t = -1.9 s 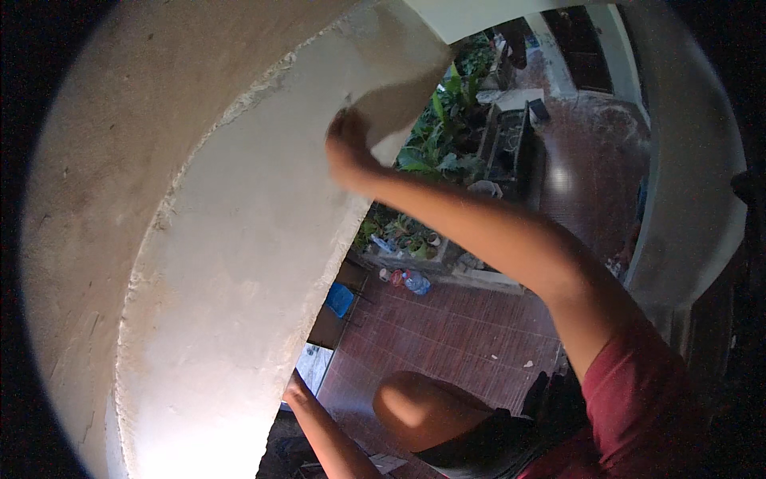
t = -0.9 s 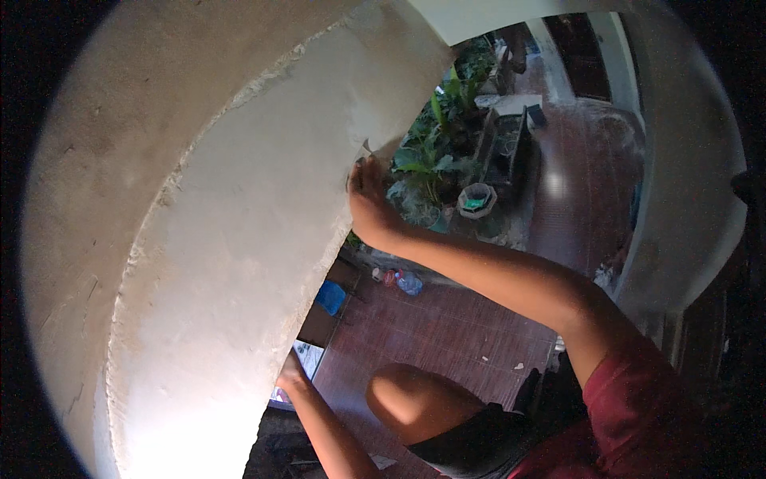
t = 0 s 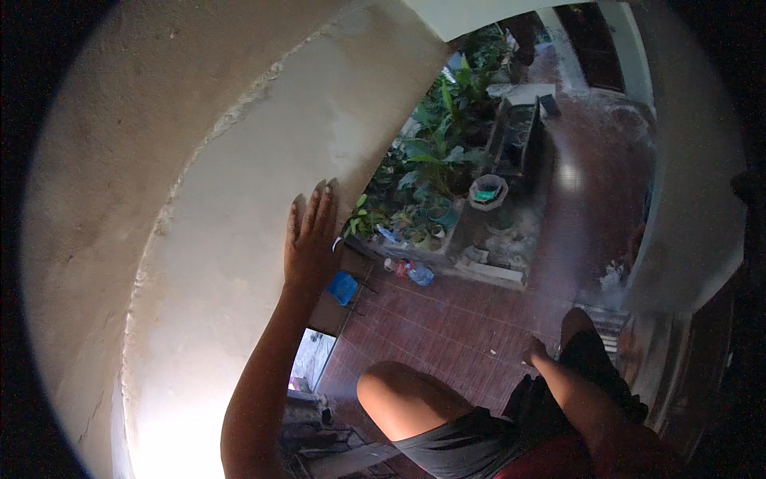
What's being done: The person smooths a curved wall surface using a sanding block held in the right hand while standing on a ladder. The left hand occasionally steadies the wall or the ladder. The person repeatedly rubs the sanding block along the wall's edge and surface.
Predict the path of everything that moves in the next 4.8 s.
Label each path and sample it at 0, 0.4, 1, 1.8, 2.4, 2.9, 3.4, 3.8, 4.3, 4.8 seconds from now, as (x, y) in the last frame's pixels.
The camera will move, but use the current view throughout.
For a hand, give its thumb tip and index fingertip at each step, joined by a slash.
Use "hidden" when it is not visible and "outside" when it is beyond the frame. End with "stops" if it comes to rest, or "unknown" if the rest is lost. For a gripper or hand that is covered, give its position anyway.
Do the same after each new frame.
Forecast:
left hand: (343, 242)/(332, 197) (345, 236)/(334, 192) (347, 193)/(329, 150) (363, 147)/(347, 107) (331, 186)/(316, 144) unknown
right hand: (523, 352)/(524, 348) (525, 352)/(530, 341) (520, 349)/(521, 342) (527, 353)/(538, 339) (529, 343)/(533, 338) (529, 337)/(532, 337) (522, 345)/(523, 345) (524, 350)/(523, 345) (523, 355)/(526, 341) (526, 353)/(530, 337)

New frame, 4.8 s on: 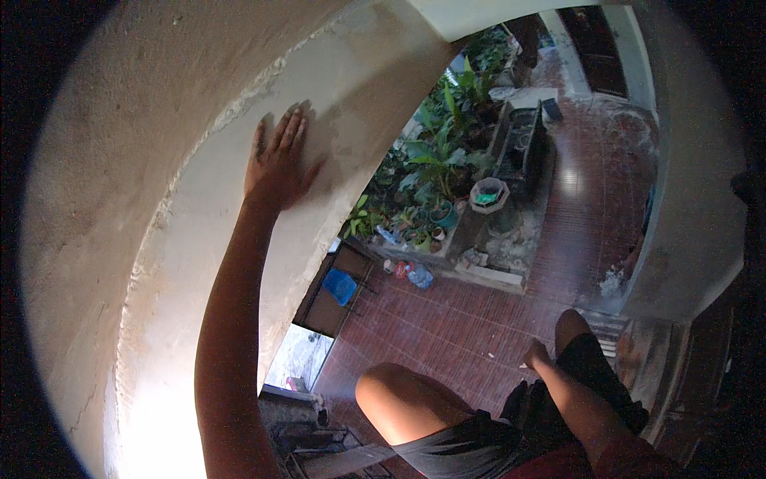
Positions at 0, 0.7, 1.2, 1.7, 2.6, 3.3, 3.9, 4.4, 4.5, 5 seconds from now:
small piece of sandpaper: (524, 364) (531, 360) (529, 360) (529, 358) (523, 368) (522, 370) (527, 366) (503, 335) (491, 319) (442, 257)
left hand: (319, 156)/(305, 117) (281, 228)/(264, 182) (288, 255)/(272, 214) (334, 278)/(324, 230) (365, 237)/(362, 196) (404, 203)/(403, 167) (427, 284)/(413, 284) (317, 331)/(358, 323) (308, 343)/(352, 324) (306, 321)/(337, 306)
right hand: (525, 356)/(529, 341) (530, 346)/(532, 344) (530, 340)/(532, 339) (531, 341)/(529, 341) (521, 352)/(521, 346) (517, 360)/(520, 354) (526, 357)/(531, 346) (508, 330)/(510, 328) (499, 308)/(501, 310) (379, 197)/(377, 157)

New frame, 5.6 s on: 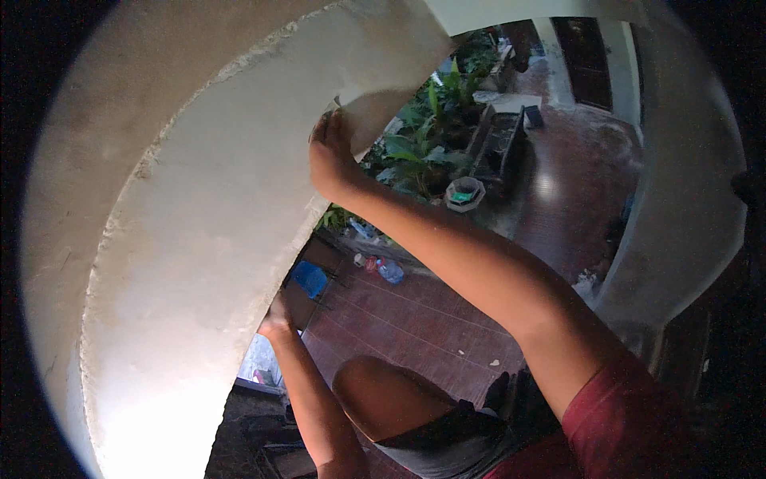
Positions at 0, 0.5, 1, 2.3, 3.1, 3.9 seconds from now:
small piece of sandpaper: (336, 105) (348, 103) (347, 97) (331, 123) (327, 157) (343, 147)
left hand: (235, 295)/(239, 271) (283, 273)/(301, 256) (300, 296)/(313, 285) (312, 302)/(322, 301) (317, 307)/(324, 304) (318, 309)/(323, 306)
right hand: (315, 153)/(319, 124) (325, 151)/(327, 117) (326, 138)/(329, 112) (323, 159)/(325, 130) (320, 197)/(322, 164) (326, 198)/(330, 166)

